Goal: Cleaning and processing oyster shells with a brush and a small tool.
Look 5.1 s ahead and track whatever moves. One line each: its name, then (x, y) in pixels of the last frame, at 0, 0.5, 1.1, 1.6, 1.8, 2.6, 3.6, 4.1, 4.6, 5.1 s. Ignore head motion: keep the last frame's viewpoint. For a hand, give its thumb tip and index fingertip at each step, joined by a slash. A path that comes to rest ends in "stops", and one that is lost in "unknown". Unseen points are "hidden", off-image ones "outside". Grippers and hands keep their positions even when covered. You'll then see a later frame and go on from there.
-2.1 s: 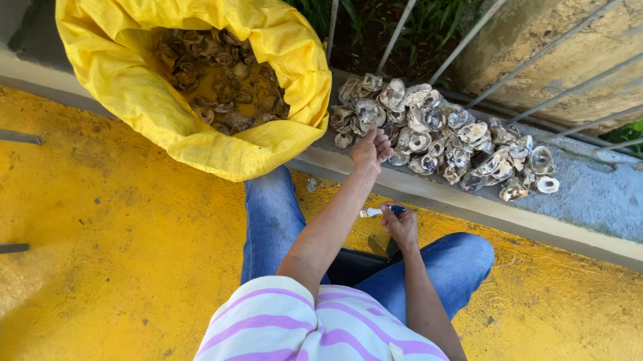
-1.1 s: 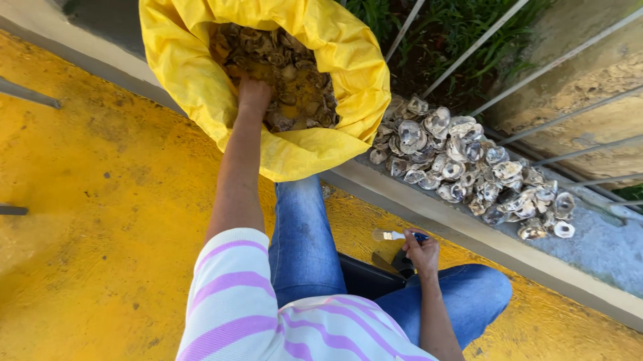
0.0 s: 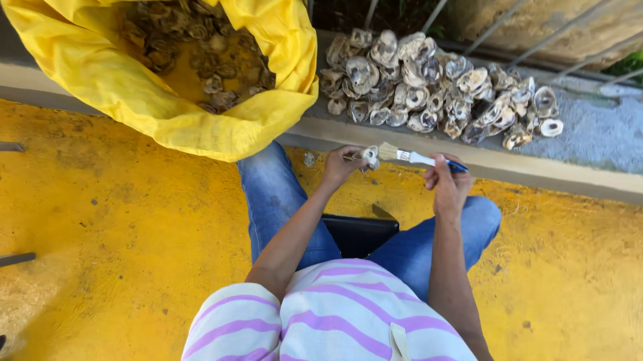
blue and white handled brush: (420, 158) (391, 160) (391, 163) (396, 163) (387, 163) (380, 164) (391, 163) (378, 164) (382, 160) (379, 165)
oyster shell: (368, 156) (360, 158) (361, 164) (356, 163) (356, 162) (343, 158) (347, 161) (351, 157) (346, 157) (345, 155)
left hand: (367, 162)/(362, 154) (358, 165)/(354, 157) (356, 169)/(354, 164) (354, 170)/(349, 163) (352, 169)/(347, 161) (344, 159)/(340, 159) (342, 159)/(346, 170) (342, 158)/(348, 173) (340, 157)/(346, 172) (338, 155)/(343, 167)
right hand: (441, 157)/(435, 156) (403, 156)/(399, 156) (404, 160)/(399, 161) (402, 160)/(402, 160) (393, 162)/(393, 162) (388, 164)/(389, 162) (409, 161)/(402, 162) (391, 162)/(387, 161) (391, 163)/(390, 160) (378, 164)/(380, 162)

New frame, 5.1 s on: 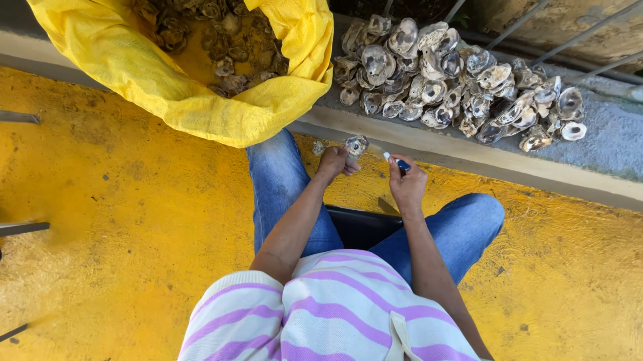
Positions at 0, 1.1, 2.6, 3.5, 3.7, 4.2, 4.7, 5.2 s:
blue and white handled brush: (391, 158) (417, 165) (395, 156) (404, 155) (394, 156) (397, 171) (401, 173) (395, 175)
yellow sack of shells: (193, 58) (193, 58) (193, 58) (193, 58) (193, 58) (198, 44) (229, 12) (208, 58)
oyster shell: (356, 145) (508, 104) (526, 105) (527, 110) (517, 131) stops
left hand: (349, 145)/(353, 158) (528, 115)/(519, 110) (532, 125)/(536, 119) (524, 137)/(527, 132) (509, 137)/(519, 122) (155, 93)/(87, 108) (171, 9)/(163, 7) (195, 123)/(155, 135)
right hand: (390, 158)/(392, 156) (418, 160)/(417, 161) (408, 154)/(410, 153) (408, 152)/(410, 151) (414, 158)/(420, 150) (406, 164)/(406, 165) (407, 167)/(407, 167) (398, 168)/(399, 168)

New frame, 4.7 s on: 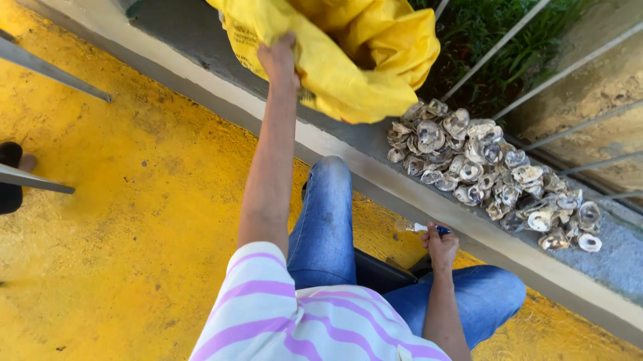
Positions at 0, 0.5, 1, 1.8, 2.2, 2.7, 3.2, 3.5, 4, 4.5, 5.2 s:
blue and white handled brush: (422, 228) (417, 227) (422, 231) (455, 232) (445, 228) (435, 226) (439, 227) (443, 223) (438, 223) (431, 221) (439, 218)
yellow sack of shells: (327, 50) (298, 78) stops
oyster shell: hidden hidden hidden (403, 199) (385, 211) (385, 215) (384, 217) (386, 215) (386, 214) (390, 211) (383, 214)
left hand: (290, 34)/(282, 30) (267, 123)/(231, 121) (344, 87)/(339, 85) (410, 206)/(419, 180) (397, 219)/(407, 203) (392, 221)/(401, 208) (394, 224)/(401, 211) (395, 222)/(403, 208) (395, 221)/(398, 207) (394, 205)/(393, 211) (384, 204)/(385, 212)
right hand: (430, 223)/(429, 224) (422, 221)/(422, 222) (430, 226)/(429, 228) (466, 234)/(463, 233) (454, 227)/(453, 227) (449, 226)/(444, 227) (446, 226)/(442, 228) (449, 221)/(444, 225) (447, 221)/(444, 222) (447, 216)/(440, 221) (443, 211)/(440, 217)

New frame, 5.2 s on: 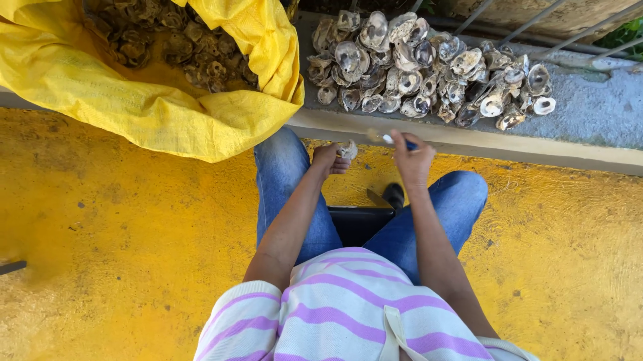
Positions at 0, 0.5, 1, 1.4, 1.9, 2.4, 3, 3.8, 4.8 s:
blue and white handled brush: (392, 140) (380, 148) (392, 145) (446, 134) (508, 110) (597, 116) (578, 120) (567, 125) (415, 143)
oyster shell: (348, 150) (348, 145) (347, 151) (380, 132) (453, 129) (563, 105) (541, 113) stops
left hand: (339, 145)/(344, 153) (337, 145)/(340, 149) (343, 150)/(341, 157) (388, 147)/(379, 133) (452, 153)/(449, 126) (413, 157)/(418, 152) (407, 165)/(411, 162) (211, 42)/(212, 40) (354, 143)/(357, 125)
right hand: (392, 132)/(393, 138) (394, 136)/(390, 143) (391, 141)/(392, 144) (446, 149)/(445, 145) (499, 130)/(505, 127) (583, 119)/(593, 115) (551, 129)/(560, 125) (547, 142)/(549, 136) (430, 146)/(429, 141)

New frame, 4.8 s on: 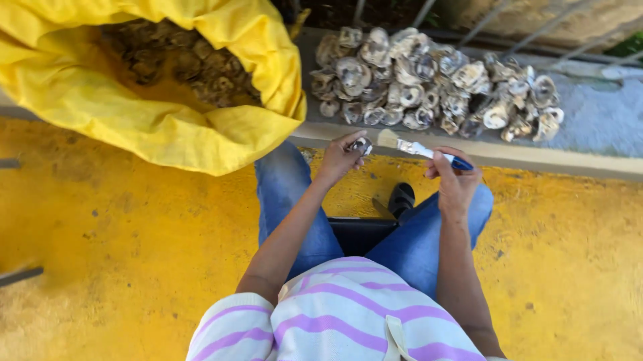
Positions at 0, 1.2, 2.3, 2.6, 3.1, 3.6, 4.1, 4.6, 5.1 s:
blue and white handled brush: (424, 151) (393, 165) (388, 154) (385, 155) (387, 164) (386, 168) (382, 170) (375, 173) (374, 176)
oyster shell: (359, 146) (362, 167) (352, 151) (350, 149) (346, 145) (353, 66) (344, 70) (352, 74) (352, 74)
left hand: (363, 150)/(365, 132) (362, 178)/(365, 156) (348, 144)/(353, 150) (344, 143)/(351, 147) (344, 141)/(351, 143) (358, 76)/(344, 47) (354, 95)/(344, 66) (327, 123)/(307, 96) (211, 68)/(214, 64)
right hand: (438, 155)/(438, 150) (401, 162)/(400, 160) (399, 150)/(398, 150) (398, 152)/(396, 152) (393, 160)/(392, 160) (391, 162)/(390, 162) (388, 164)/(387, 165) (379, 168)/(378, 169) (378, 169)/(378, 170)

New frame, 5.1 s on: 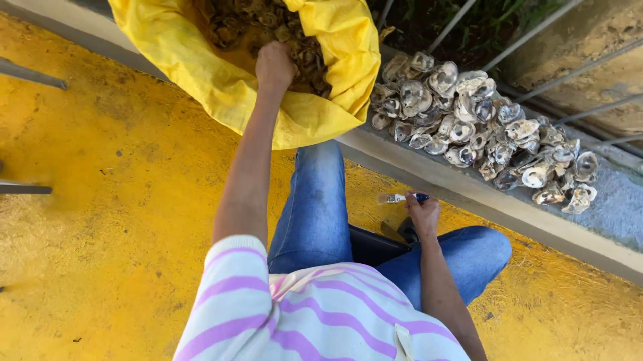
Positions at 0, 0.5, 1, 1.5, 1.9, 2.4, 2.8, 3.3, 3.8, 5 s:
blue and white handled brush: (402, 198) (405, 199) (455, 188) (436, 192) (424, 192) (421, 191) (419, 185) (435, 179) (424, 183) (409, 181)
oyster shell: hidden hidden (388, 159) (403, 167) (392, 171) (393, 174) (391, 169) (392, 170) (389, 173) (376, 168)
left hand: (284, 58)/(288, 56) (280, 57)/(281, 49) (372, 157)/(373, 156) (400, 175)/(407, 159) (388, 179)/(394, 162) (393, 184)/(398, 168) (390, 177)/(396, 162) (390, 180)/(396, 165) (389, 181)/(394, 166) (372, 163)/(373, 166)
right hand: (407, 192)/(407, 194) (410, 194)/(409, 196) (469, 193)/(468, 190) (442, 199)/(443, 194) (429, 198)/(429, 191) (423, 196)/(422, 189) (425, 186)/(425, 184) (443, 177)/(441, 176) (430, 178)/(434, 180) (413, 181)/(414, 180)

